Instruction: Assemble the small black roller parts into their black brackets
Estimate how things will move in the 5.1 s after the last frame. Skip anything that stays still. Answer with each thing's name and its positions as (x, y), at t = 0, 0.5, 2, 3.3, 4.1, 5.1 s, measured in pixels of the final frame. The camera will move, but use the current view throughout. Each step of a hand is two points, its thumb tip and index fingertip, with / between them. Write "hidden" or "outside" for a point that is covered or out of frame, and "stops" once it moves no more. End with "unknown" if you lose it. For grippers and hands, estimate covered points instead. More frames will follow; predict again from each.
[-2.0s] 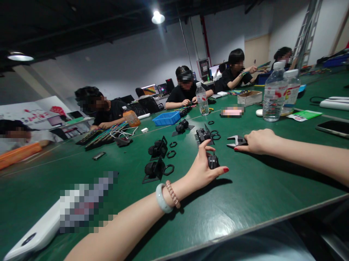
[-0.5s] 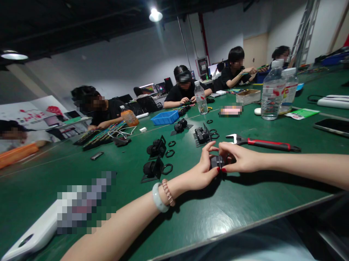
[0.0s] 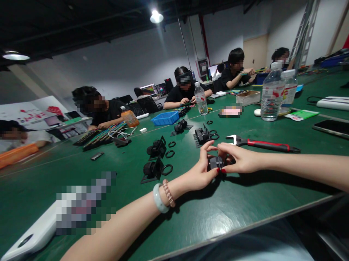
right hand: (221, 172)/(220, 161) (223, 173)/(212, 157) (224, 170)/(223, 163) (228, 158)/(216, 150) (247, 142)/(247, 139) (223, 165)/(217, 156)

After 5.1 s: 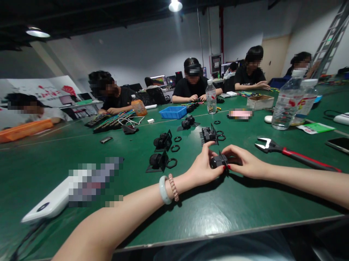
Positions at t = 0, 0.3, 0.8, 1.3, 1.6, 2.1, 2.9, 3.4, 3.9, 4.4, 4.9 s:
black roller and bracket assembly: (219, 161) (218, 161) (218, 163) (219, 167) (218, 167) (223, 166) (227, 154) (236, 139) (240, 136) (238, 129) (237, 127)
left hand: (223, 169)/(217, 143) (224, 168)/(217, 142) (223, 168)/(218, 142) (224, 168)/(219, 143) (223, 168)/(220, 144) (229, 164)/(222, 140) (221, 168)/(213, 141) stops
right hand: (228, 167)/(223, 157) (227, 167)/(223, 157) (227, 167)/(223, 157) (227, 167)/(223, 157) (227, 167)/(222, 157) (231, 174)/(217, 156) (236, 156)/(226, 143) (243, 139)/(237, 129) (232, 149)/(233, 145) (230, 141)/(231, 135) (231, 139)/(230, 133)

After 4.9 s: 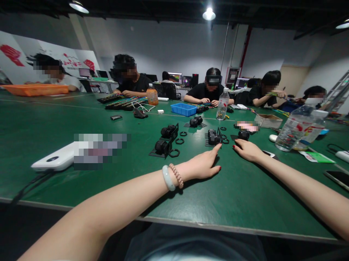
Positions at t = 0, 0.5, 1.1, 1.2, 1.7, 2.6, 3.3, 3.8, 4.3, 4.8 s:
black roller and bracket assembly: (214, 139) (214, 139) (214, 139) (214, 139) (214, 139) (216, 148) (213, 161) stops
black ring nut: (225, 141) (225, 141) (225, 141) (225, 141) (226, 143) (225, 150) (224, 159) (224, 160) stops
left hand: (221, 169)/(221, 144) (214, 160)/(212, 150) (214, 158)/(211, 148) (214, 159)/(211, 148) (215, 160)/(213, 148) (215, 168)/(212, 157) (213, 165)/(211, 152) (210, 169)/(214, 144) stops
right hand: (234, 146)/(234, 140) (234, 146)/(232, 139) (238, 145)/(233, 141) (240, 144)/(234, 140) (225, 149)/(222, 140) (225, 158)/(220, 152) (228, 173)/(218, 170) (230, 174)/(218, 171) (231, 174)/(219, 170) (231, 174)/(221, 165)

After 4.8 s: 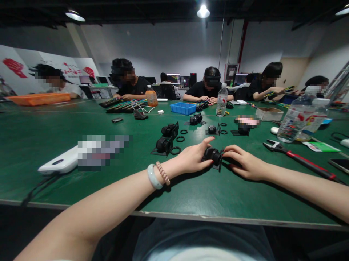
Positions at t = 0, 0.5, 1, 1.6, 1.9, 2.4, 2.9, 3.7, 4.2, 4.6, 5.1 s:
left hand: (211, 163)/(215, 139) (213, 165)/(215, 140) (216, 168)/(217, 142) (219, 169)/(219, 142) (222, 169)/(221, 143) (228, 172)/(224, 140) (223, 170)/(222, 142) stops
right hand: (232, 167)/(221, 158) (232, 169)/(221, 153) (232, 171)/(219, 155) (231, 170)/(220, 154) (227, 168)/(221, 158) (227, 167)/(220, 157) (228, 163)/(220, 154) (227, 169)/(221, 161) (228, 169)/(222, 160) (228, 169)/(222, 159) (222, 164)/(219, 157)

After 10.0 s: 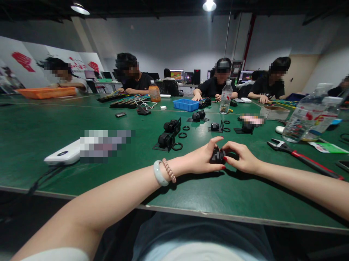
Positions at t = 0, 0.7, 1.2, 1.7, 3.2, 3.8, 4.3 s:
right hand: (224, 159)/(223, 155) (224, 155)/(221, 156) (226, 158)/(223, 151) (227, 166)/(224, 155) (225, 162)/(222, 153) (224, 159)/(221, 154) (223, 156)/(221, 156)

